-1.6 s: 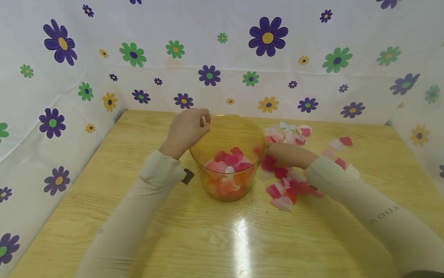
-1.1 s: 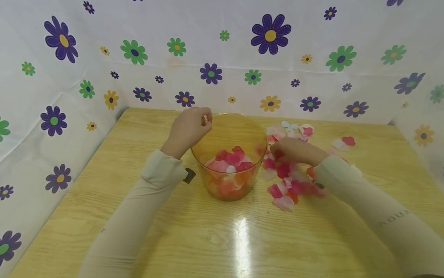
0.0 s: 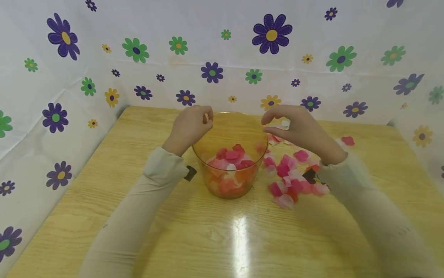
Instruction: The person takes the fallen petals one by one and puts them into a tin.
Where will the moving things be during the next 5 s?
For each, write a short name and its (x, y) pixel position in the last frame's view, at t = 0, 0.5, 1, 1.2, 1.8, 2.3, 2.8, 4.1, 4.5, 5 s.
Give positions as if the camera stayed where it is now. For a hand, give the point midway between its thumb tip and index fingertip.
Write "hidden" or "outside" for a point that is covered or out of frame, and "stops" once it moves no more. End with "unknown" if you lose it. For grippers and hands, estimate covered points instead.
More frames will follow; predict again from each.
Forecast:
magenta petal: (287, 162) (287, 162) (287, 162) (287, 162) (281, 161) (285, 150) (258, 132) (235, 154) stops
right hand: (255, 130) (277, 152) (277, 160) (277, 160) (272, 164) (276, 151) (252, 134) (280, 159) (279, 165) (281, 162)

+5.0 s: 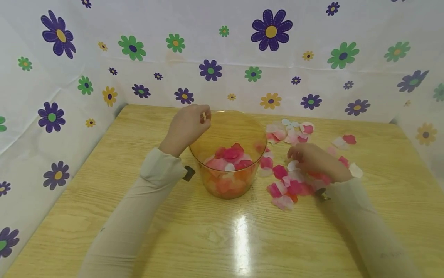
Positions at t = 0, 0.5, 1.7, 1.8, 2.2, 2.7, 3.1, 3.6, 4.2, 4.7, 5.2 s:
white petal: (293, 165) (301, 177) (297, 162) (294, 157) (275, 135) (240, 151) stops
right hand: (281, 162) (290, 175) (282, 162) (281, 157) (266, 142) (237, 137) (264, 137) (266, 166) (268, 166) (266, 170) (268, 172)

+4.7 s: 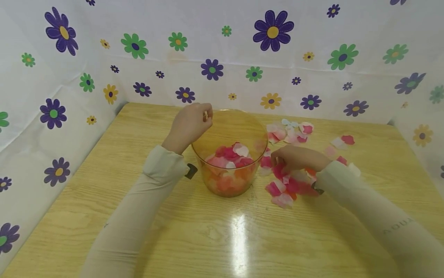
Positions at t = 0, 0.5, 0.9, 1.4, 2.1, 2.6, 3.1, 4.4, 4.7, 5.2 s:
deep magenta petal: (278, 170) (278, 169) (285, 158) (279, 117) (237, 158) stops
pink petal with pale edge: (266, 161) (266, 161) (266, 161) (266, 161) (266, 161) (266, 161) (266, 161) (269, 161) (273, 157) (274, 126)
right hand: (267, 169) (268, 171) (274, 160) (264, 126) (254, 130) (265, 143) (253, 163) (256, 165) (258, 161) (262, 128)

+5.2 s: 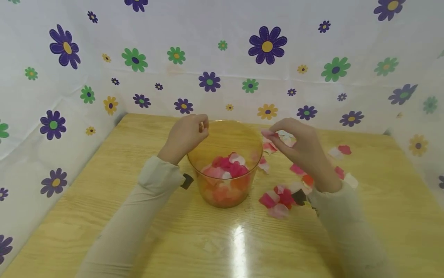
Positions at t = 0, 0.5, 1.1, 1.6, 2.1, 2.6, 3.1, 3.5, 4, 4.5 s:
pink petal with pale edge: (269, 135) (239, 149) (223, 153) stops
bright pink petal: (297, 168) (297, 168) (297, 168) (297, 168) (297, 168) (298, 166) (300, 165) (301, 162) (302, 160) (276, 132)
right hand: (257, 138) (231, 144) (274, 139) (285, 157) (282, 165) (283, 167) (285, 167) (285, 165) (287, 159) (267, 136)

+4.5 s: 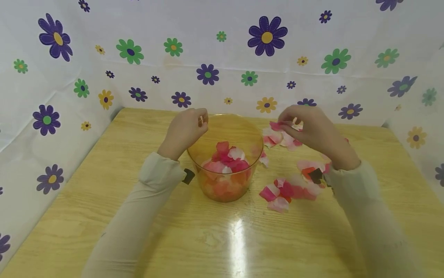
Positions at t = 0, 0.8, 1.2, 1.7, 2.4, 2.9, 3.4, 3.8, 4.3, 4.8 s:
bright pink petal: (277, 126) (225, 158) (225, 158) (225, 158) (225, 158) (225, 158) (225, 158) hidden hidden hidden
pale pink petal: (288, 141) (288, 141) (288, 141) (288, 141) (285, 143) (278, 131) (254, 112) (230, 140) (235, 154) (235, 154)
right hand: (268, 130) (244, 135) (280, 128) (275, 137) (277, 142) (274, 129) (249, 114) (228, 138) (241, 136) (285, 138)

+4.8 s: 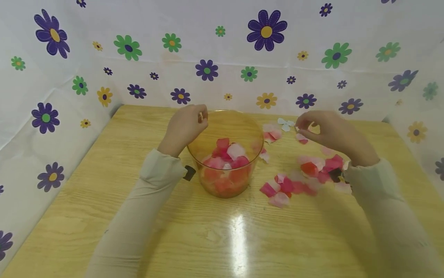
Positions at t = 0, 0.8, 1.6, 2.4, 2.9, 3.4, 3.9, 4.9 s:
red-orange petal: (309, 168) (307, 167) (302, 158) (300, 157) (311, 168) (310, 168) (313, 165) (301, 153)
right hand: (285, 134) (291, 166) (293, 157) (293, 158) (301, 166) (296, 170) (296, 165) (286, 154)

